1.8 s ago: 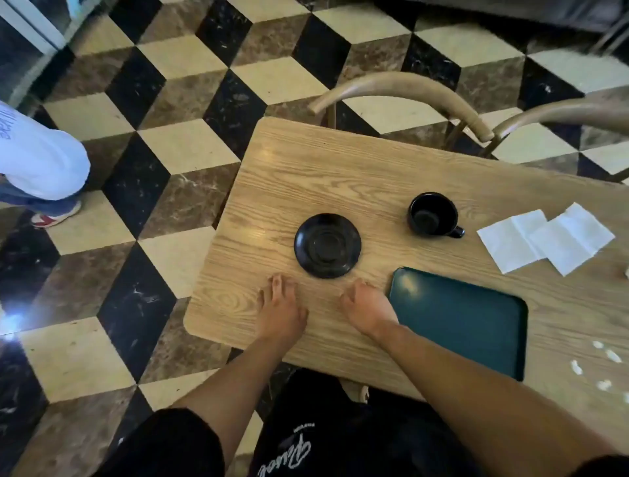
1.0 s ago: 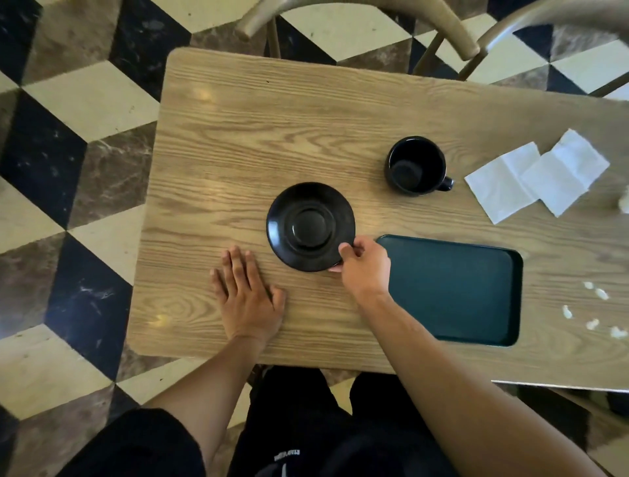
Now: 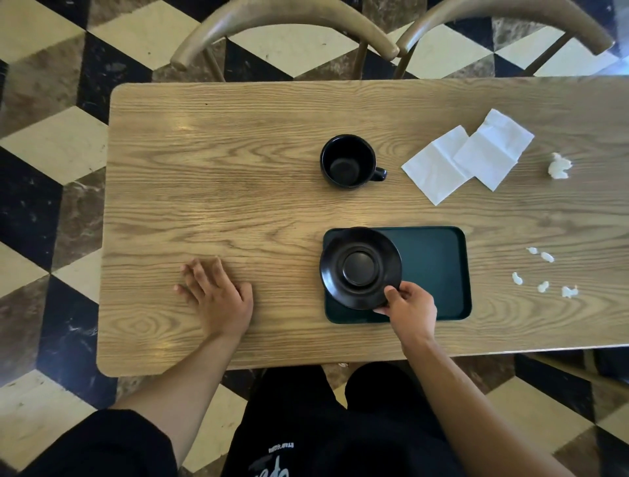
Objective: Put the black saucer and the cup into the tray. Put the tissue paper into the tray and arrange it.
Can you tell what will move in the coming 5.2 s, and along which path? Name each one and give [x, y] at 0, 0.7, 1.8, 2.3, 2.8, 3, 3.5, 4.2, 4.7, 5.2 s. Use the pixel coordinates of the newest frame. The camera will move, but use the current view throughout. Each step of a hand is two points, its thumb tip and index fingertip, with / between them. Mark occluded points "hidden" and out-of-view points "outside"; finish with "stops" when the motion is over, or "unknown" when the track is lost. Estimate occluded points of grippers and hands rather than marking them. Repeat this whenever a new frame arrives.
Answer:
black cup: [348, 161] [348, 161] [363, 159] [445, 241] [439, 250] [439, 249] [445, 251] stops
white tissue paper: [437, 166] [437, 166] [437, 166] [437, 166] [437, 166] [437, 166] [437, 166] [435, 164] [438, 165] [469, 171]
left hand: [239, 285]/[212, 266] [301, 226]/[286, 200] [300, 228]/[283, 200] [300, 228]/[283, 201] [300, 228]/[283, 201] [300, 229]/[283, 201] [308, 205]/[299, 188] [354, 180]/[347, 155] stops
right hand: [391, 289]/[385, 296] [403, 274]/[408, 298] [346, 186]/[371, 131] [422, 265]/[467, 210] [418, 271]/[458, 216] [417, 274]/[454, 216] [475, 206]/[467, 202] [450, 162]/[453, 159] [455, 163]/[454, 163] [486, 168]/[490, 160]

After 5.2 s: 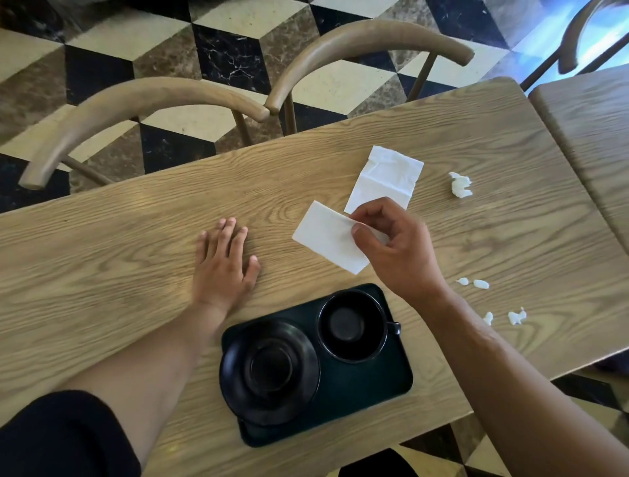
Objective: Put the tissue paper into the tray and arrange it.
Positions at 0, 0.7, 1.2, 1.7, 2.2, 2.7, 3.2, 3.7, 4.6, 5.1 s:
black cup: [352, 326] [352, 326] [352, 326] [352, 326] [350, 321] [339, 320] stops
white tissue paper: [339, 237] [369, 416] [371, 384] [365, 379] [360, 381] [360, 381] [363, 375] [362, 370] [363, 370] [356, 374]
left hand: [252, 257]/[240, 231] [220, 300]/[211, 271] stops
right hand: [358, 229]/[355, 222] [369, 401]/[360, 383] [379, 366]/[378, 339] [381, 360]/[393, 337] [374, 349]/[373, 321] [366, 345]/[365, 316] [376, 371]/[377, 351] [356, 393]/[366, 361] [351, 386]/[369, 356] [339, 394]/[359, 361]

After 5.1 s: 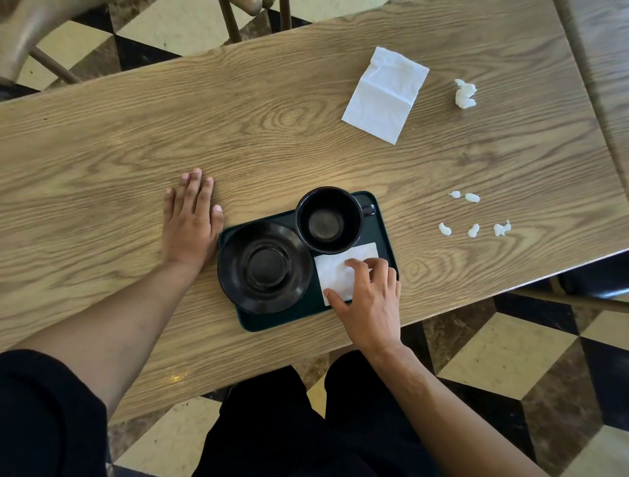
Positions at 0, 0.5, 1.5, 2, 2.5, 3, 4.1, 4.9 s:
white tissue paper: [385, 94] [385, 94] [385, 94] [391, 93] [380, 283] [352, 272] [344, 274] [346, 274]
left hand: [214, 205]/[202, 179] [215, 203]/[203, 183] [302, 143]/[299, 111] [301, 141]/[299, 111] [302, 142]/[300, 114] [303, 143]/[301, 113] [302, 141]/[299, 112] [309, 140]/[300, 112]
right hand: [329, 291]/[350, 264] [364, 266]/[370, 252] [386, 91]/[391, 82] [402, 98]/[402, 97] [383, 265]/[368, 259] [361, 272]/[361, 237] [354, 278]/[361, 252] [416, 213]/[423, 195]

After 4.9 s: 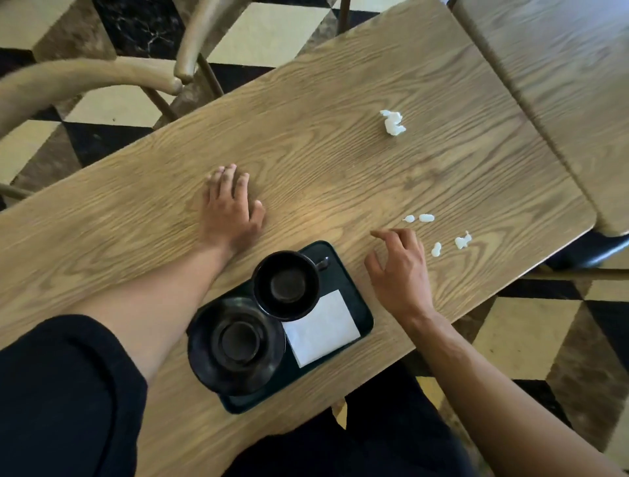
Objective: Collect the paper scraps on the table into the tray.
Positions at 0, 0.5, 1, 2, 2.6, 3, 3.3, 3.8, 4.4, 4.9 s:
crumpled white paper scrap: [393, 123] [392, 110] [349, 162] [320, 256] [321, 255] [315, 253] [316, 255] [331, 276] stops
left hand: [254, 203]/[241, 177] [272, 202]/[260, 172] stops
right hand: [372, 252]/[375, 232] [395, 128]/[394, 104] [352, 164]/[355, 153] [322, 245]/[319, 248] [330, 256]/[317, 246] [329, 245]/[324, 238] [330, 263]/[311, 245] [326, 291]/[332, 267] [335, 279]/[323, 251] [341, 285]/[346, 270]

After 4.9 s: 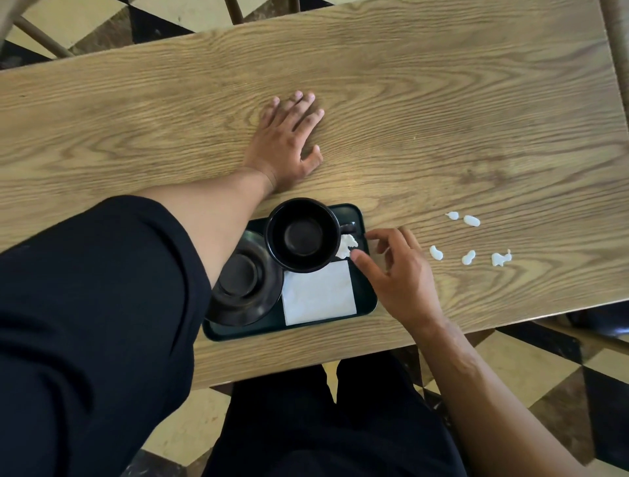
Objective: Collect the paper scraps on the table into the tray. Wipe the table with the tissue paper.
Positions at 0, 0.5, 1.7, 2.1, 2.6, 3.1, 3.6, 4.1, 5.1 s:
white tissue paper: [318, 293] [318, 293] [320, 293] [333, 280] [339, 289] [419, 294] [491, 268] [521, 279] [529, 217]
left hand: [316, 150]/[314, 114] [310, 139]/[308, 119] [238, 184]/[237, 154] [189, 215]/[182, 186] [180, 306]/[159, 284] [291, 361]/[262, 353] [422, 314]/[414, 284] [417, 361]/[407, 335] [423, 299]/[393, 268]
right hand: [357, 256]/[368, 243] [311, 313]/[311, 299] [343, 278]/[342, 279] [363, 271]/[366, 274] [355, 288]/[355, 273] [452, 278]/[440, 293] [536, 260]/[512, 265] [559, 279]/[546, 281] [566, 212]/[554, 214]

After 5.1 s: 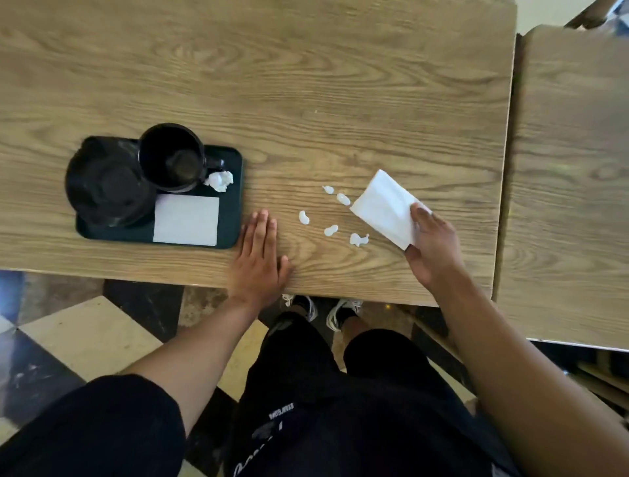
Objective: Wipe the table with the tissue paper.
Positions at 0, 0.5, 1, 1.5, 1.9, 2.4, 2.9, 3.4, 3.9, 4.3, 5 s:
white tissue paper: [389, 208] [397, 211] [396, 202] [377, 239] [341, 244] [342, 255] [319, 196] [300, 214] [304, 192] [306, 196] [288, 184]
right hand: [411, 208]/[402, 208] [421, 219]/[437, 204] [402, 202]/[400, 196] [384, 236]/[379, 226] [353, 242]/[347, 239] [349, 255]/[344, 250] [330, 202]/[324, 200] [307, 208]/[302, 211] [316, 196]/[311, 199] [316, 195]/[309, 199] [300, 184]/[295, 186]

